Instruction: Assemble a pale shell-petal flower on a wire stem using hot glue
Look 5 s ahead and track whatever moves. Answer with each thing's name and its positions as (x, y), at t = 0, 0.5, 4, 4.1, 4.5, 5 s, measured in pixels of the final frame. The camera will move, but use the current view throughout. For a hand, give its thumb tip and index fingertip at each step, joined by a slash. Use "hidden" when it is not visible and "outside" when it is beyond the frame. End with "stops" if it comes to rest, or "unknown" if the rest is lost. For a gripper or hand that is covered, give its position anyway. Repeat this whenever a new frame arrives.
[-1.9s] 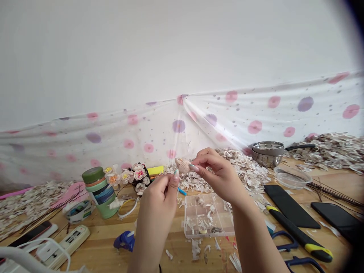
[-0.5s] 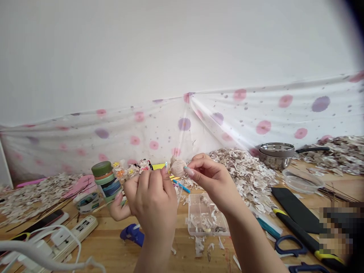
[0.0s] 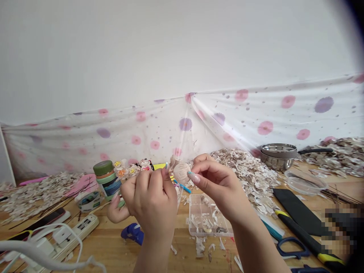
pale shell-petal flower on a stem: (180, 171) (177, 168) (181, 199) (183, 206) (185, 210) (187, 206)
left hand: (163, 170)/(166, 180) (161, 172)/(165, 179) (187, 184)/(183, 195) (191, 190)/(186, 201) (192, 187)/(190, 204) (190, 185)/(186, 201)
right hand: (190, 176)/(190, 179) (186, 170)/(188, 174) (193, 190)/(188, 179) (188, 196)/(182, 185) (188, 188)/(181, 191) (189, 189)/(183, 193)

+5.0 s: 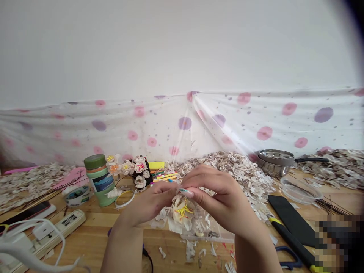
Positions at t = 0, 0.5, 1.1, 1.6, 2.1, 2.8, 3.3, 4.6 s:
pale shell-petal flower on a stem: (180, 211) (182, 212) (183, 210) (176, 208) (177, 193) (179, 170) stops
left hand: (185, 188)/(180, 205) (190, 193)/(185, 210) (190, 188)/(183, 208) (183, 188)/(183, 201) (182, 176)/(181, 190) (167, 166)/(165, 177) stops
right hand: (184, 192)/(177, 197) (184, 195)/(177, 192) (184, 190)/(183, 196) (190, 183)/(186, 192) (195, 173)/(191, 183) (187, 168)/(193, 171) (182, 177)/(190, 173) (182, 171)/(191, 179)

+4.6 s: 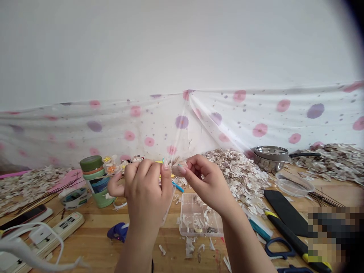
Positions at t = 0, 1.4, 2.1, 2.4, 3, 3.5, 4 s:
pale shell-petal flower on a stem: (177, 169) (111, 151) (119, 151) (138, 150) (142, 153) (147, 154) (148, 155)
blue hot glue gun: (118, 232) (118, 232) (142, 189) (171, 160) (163, 175) (167, 174) (167, 173)
left hand: (164, 166)/(164, 176) (118, 162)/(124, 164) (126, 163)/(129, 168) (143, 158)/(143, 162) (145, 162)/(136, 161) (148, 163)/(140, 166) (149, 164)/(140, 166)
right hand: (179, 169)/(188, 176) (164, 237)/(160, 229) (145, 199)/(145, 195) (170, 166)/(169, 166) (159, 178)/(166, 185) (163, 178)/(170, 186) (163, 179)/(170, 187)

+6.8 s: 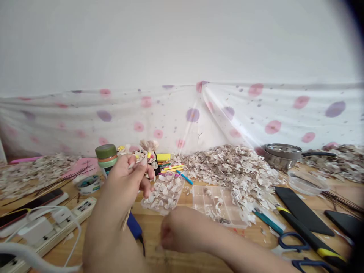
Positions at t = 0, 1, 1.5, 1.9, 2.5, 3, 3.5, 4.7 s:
pale shell-petal flower on a stem: (149, 147) (170, 167) (178, 176) (178, 177) (186, 182) stops
pale shell petal: (186, 221) (186, 221) (179, 223) (186, 224) (196, 187) (197, 185) (196, 183) (194, 181)

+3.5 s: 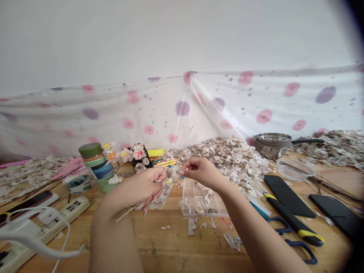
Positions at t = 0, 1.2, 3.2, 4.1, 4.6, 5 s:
pale shell-petal flower on a stem: (172, 177) (171, 176) hidden (192, 193) (194, 200) (192, 205)
right hand: (178, 173)/(183, 174) (179, 177)/(175, 179) (176, 174)/(174, 179) (192, 150)/(197, 150) (211, 174)/(215, 166) (203, 185)/(203, 182)

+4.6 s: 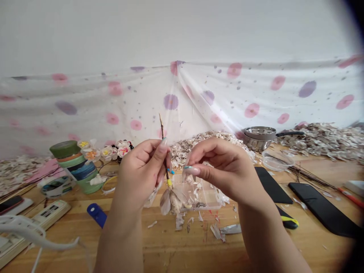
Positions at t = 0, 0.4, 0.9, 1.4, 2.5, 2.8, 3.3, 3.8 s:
pale shell-petal flower on a stem: (172, 199) (169, 206) (169, 206) (171, 211) (167, 219) (166, 224) (164, 232) (164, 235)
left hand: (169, 141)/(169, 156) (165, 142)/(164, 159) (164, 142)/(163, 155) (166, 141)/(165, 158) (170, 142)/(166, 160) (169, 144)/(165, 162) (170, 144)/(166, 165) (171, 146)/(168, 164)
right hand: (188, 172)/(192, 163) (178, 184)/(177, 182) (176, 189)/(175, 186) (182, 189)/(181, 183) (183, 199)/(179, 194) (179, 191)/(175, 191) (180, 197)/(178, 199) (182, 204)/(179, 212)

